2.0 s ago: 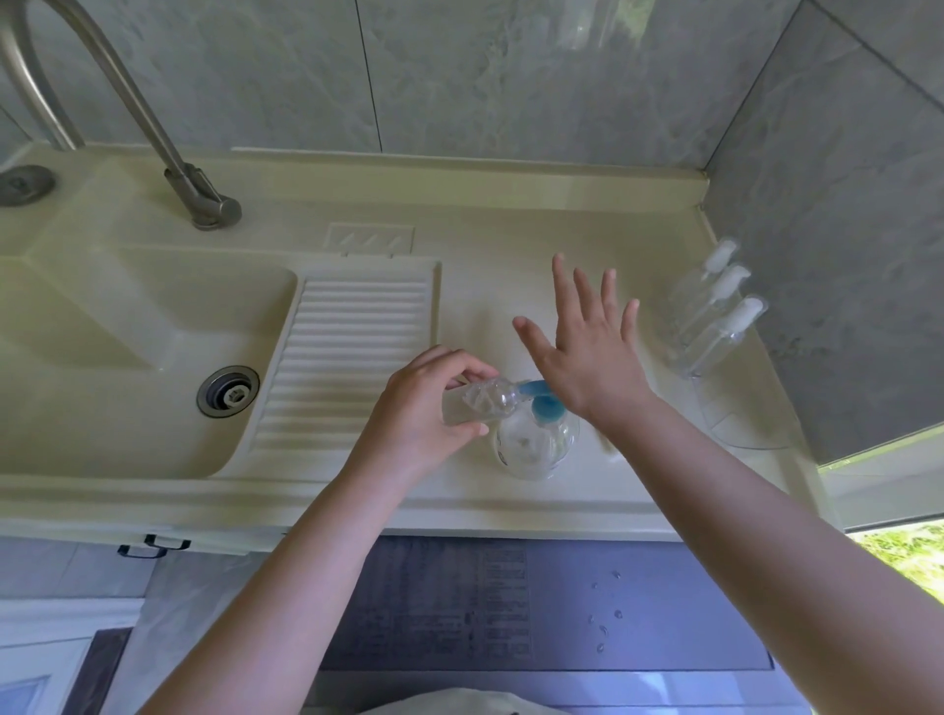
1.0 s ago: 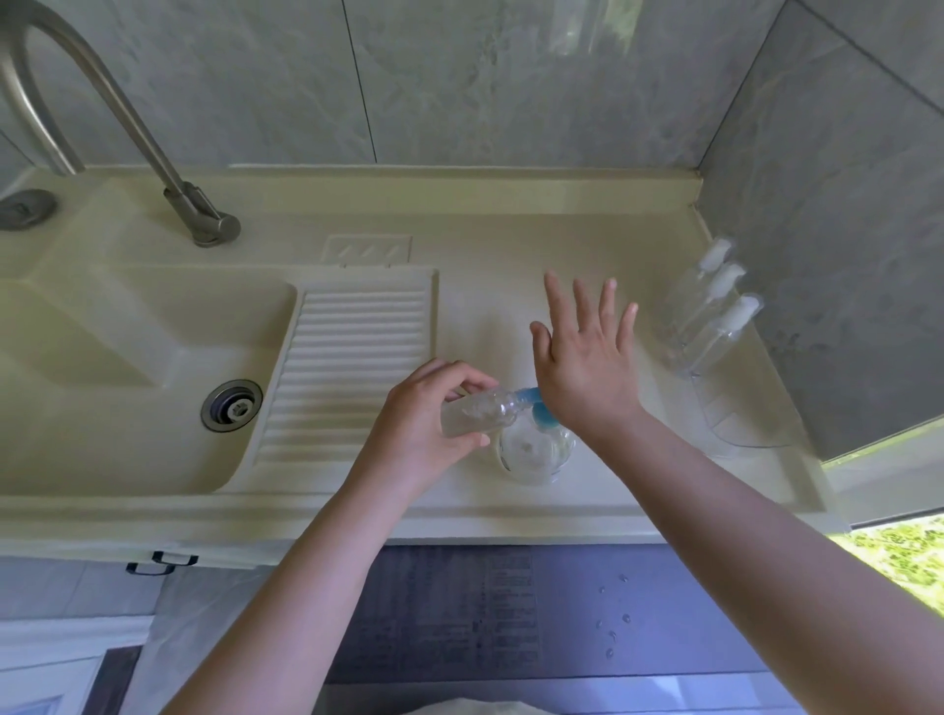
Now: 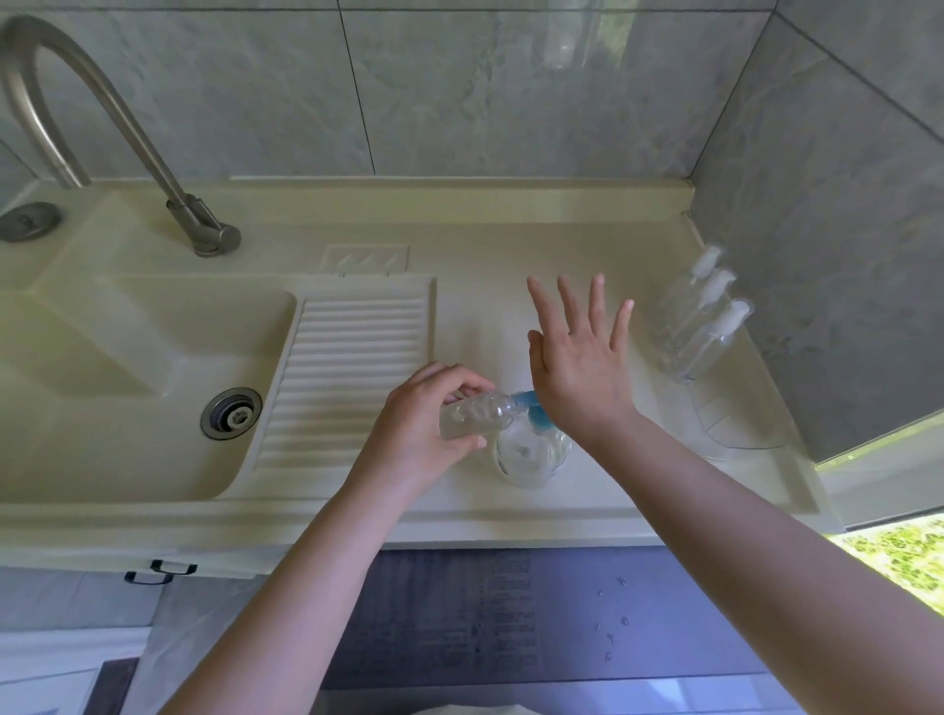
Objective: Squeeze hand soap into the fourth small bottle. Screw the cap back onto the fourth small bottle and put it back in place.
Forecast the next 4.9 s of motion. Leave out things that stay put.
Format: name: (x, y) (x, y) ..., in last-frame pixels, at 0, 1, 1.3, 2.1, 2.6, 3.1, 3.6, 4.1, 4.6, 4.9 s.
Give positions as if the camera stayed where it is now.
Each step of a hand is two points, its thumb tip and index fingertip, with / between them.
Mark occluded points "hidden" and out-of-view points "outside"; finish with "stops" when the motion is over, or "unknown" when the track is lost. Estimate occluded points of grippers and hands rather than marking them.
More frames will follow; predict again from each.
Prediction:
small clear bottle: (476, 414) (479, 415) (476, 417) (476, 416) (476, 413) (474, 416) (476, 416) (474, 420) (465, 435) (467, 446)
left hand: (483, 442)/(494, 393) (489, 443)/(493, 396) (486, 443)/(491, 396) (486, 442)/(486, 396) (485, 440)/(487, 391) (485, 441)/(488, 393) (490, 442)/(491, 395) (492, 447)/(486, 397) (484, 463)/(468, 416) (487, 474)/(467, 426)
right hand: (538, 332)/(543, 276) (533, 331)/(539, 271) (536, 331)/(534, 277) (534, 340)/(535, 293) (532, 333)/(545, 280) (526, 340)/(533, 288) (534, 339)/(530, 295) (549, 331)/(538, 305) (597, 358)/(592, 326) (601, 440)/(606, 395)

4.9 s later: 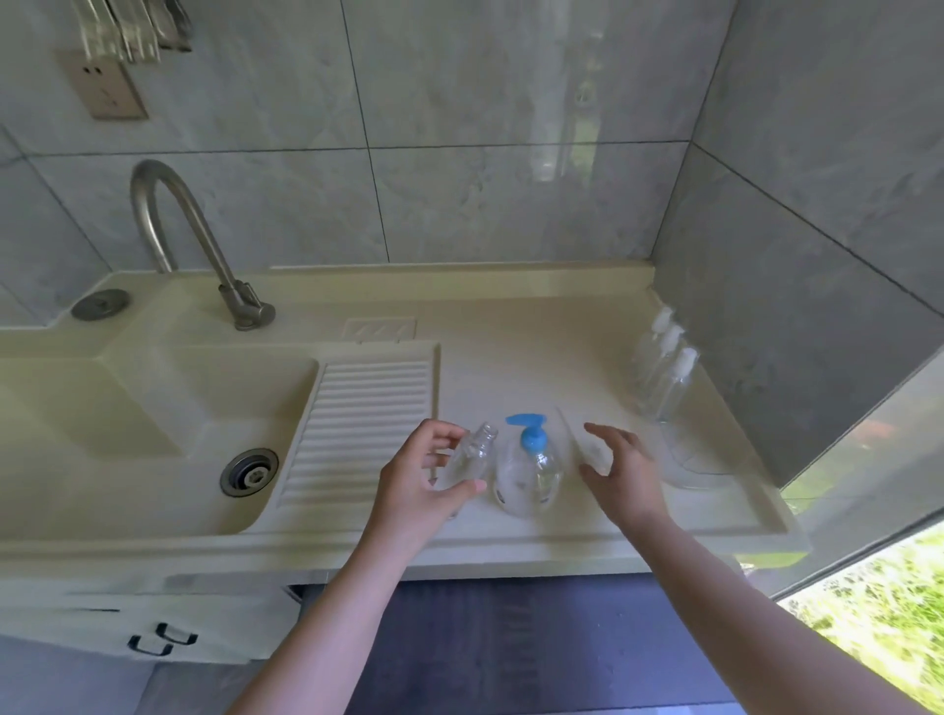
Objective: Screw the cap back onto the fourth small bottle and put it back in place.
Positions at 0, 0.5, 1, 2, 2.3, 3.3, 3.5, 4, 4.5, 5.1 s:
small clear bottle: (466, 460) (465, 470) (454, 457) (493, 394) (501, 392) (544, 407) (547, 401) (561, 428) (578, 448) (638, 471)
white spray cap with tube: (592, 457) (592, 457) (616, 470) (696, 318) (675, 324) (591, 341) (590, 336) (596, 364) (609, 375) (669, 394)
left hand: (483, 485)/(465, 442) (481, 494)/(463, 450) (473, 479)/(456, 435) (518, 415)/(497, 368) (526, 414)/(506, 368) (568, 421)/(550, 377) (568, 415)/(554, 368) (583, 434)/(569, 386) (599, 453)/(582, 405) (658, 478)/(621, 419)
right hand: (585, 470)/(587, 430) (584, 501)/(578, 469) (612, 471)/(612, 456) (692, 310)/(687, 293) (670, 317)/(667, 298) (539, 306)/(619, 360) (575, 267)/(564, 286) (580, 329)/(591, 276) (593, 376)/(615, 305) (632, 404)/(678, 314)

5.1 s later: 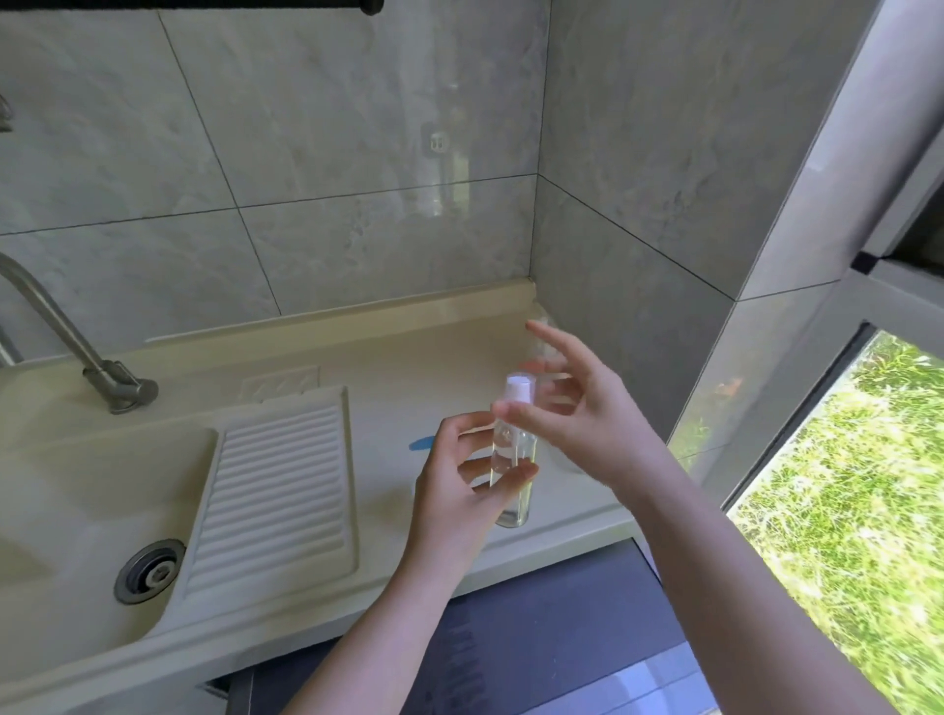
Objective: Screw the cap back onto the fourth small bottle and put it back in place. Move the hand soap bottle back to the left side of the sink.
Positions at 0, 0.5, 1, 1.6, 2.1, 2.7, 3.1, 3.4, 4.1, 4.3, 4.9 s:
small clear bottle: (513, 464) (571, 450) (580, 417) (592, 422) (577, 423) stops
white spray cap with tube: (519, 394) (591, 392) (588, 374) (600, 390) (580, 392) stops
round hand soap bottle with blue pump: (429, 475) (429, 475) (429, 475) (429, 475) (429, 475) (429, 475) (429, 475) (429, 475) (439, 480) (408, 461) (237, 426)
left hand: (536, 467)/(498, 423) (597, 461)/(559, 415) (602, 420)/(569, 388) (546, 427)/(541, 396) (536, 436)/(542, 401) (543, 404)/(550, 362) (413, 404)/(426, 355) (351, 488)/(370, 432) (356, 522)/(372, 490) (352, 507)/(355, 476) (223, 453)/(220, 420)
right hand: (495, 408)/(521, 325) (570, 405)/(576, 351) (577, 404)/(585, 390) (596, 408)/(600, 400) (574, 410)/(577, 397) (583, 380)/(590, 340) (502, 440)/(502, 375) (451, 515)/(453, 428) (423, 514)/(443, 448) (386, 494)/(416, 436) (215, 451)/(249, 395)

